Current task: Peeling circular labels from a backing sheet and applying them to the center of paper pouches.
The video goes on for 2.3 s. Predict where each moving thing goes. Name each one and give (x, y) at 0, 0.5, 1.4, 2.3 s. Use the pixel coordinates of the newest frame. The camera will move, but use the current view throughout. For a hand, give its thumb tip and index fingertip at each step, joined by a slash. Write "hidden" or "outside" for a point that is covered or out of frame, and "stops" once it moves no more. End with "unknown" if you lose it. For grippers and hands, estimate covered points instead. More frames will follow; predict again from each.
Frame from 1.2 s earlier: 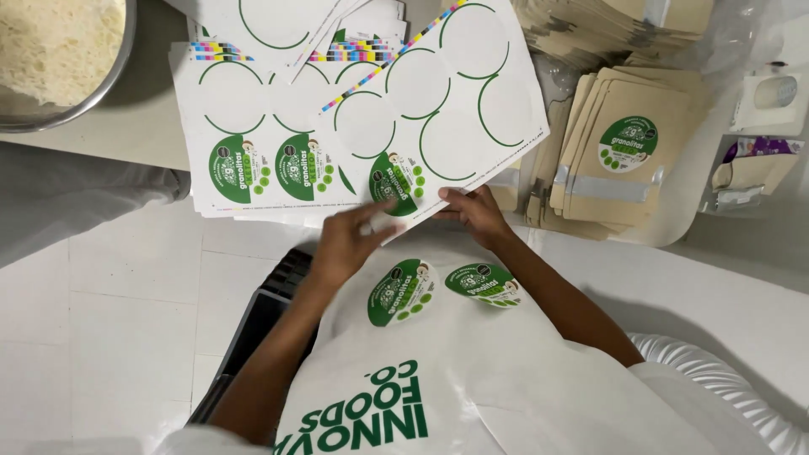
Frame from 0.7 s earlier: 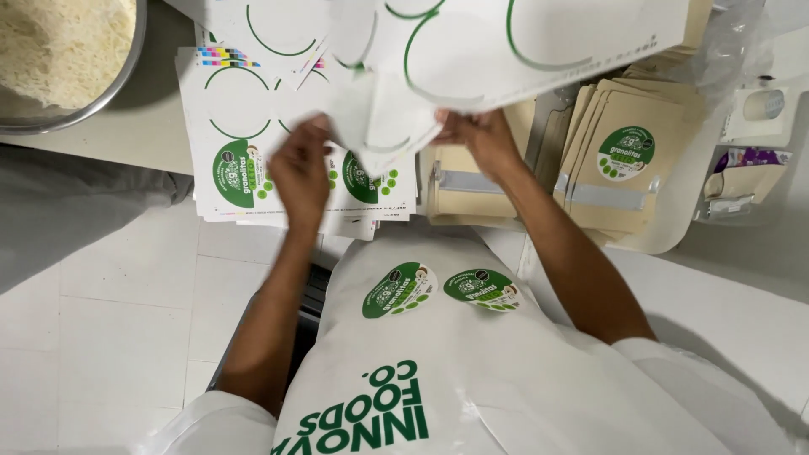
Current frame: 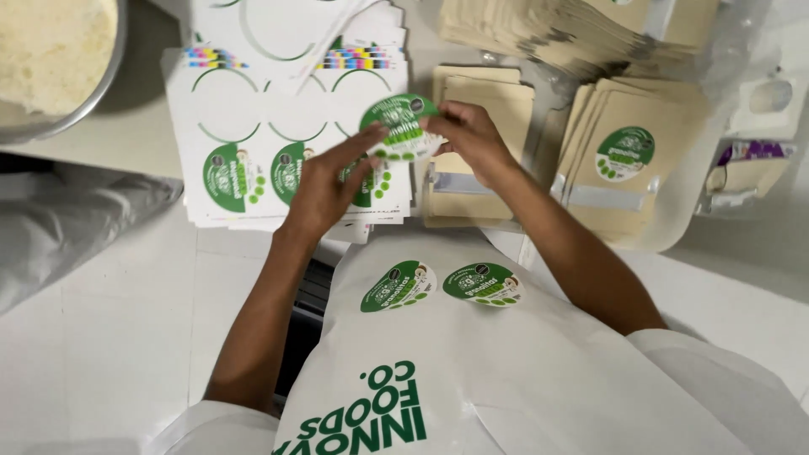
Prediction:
round green and white label: (401, 126) (493, 144) (501, 135) (637, 133)
kraft paper pouch: (478, 152) (478, 152) (493, 145) (640, 144)
round green and white label: (398, 287) (398, 287) (398, 287) (491, 161)
left hand: (382, 166)/(385, 129) (480, 128)/(464, 138) (480, 90)/(473, 85) (461, 117)/(461, 143)
right hand: (422, 114)/(426, 125) (510, 143)/(513, 148) (515, 165)/(537, 142) (514, 156)/(510, 157)

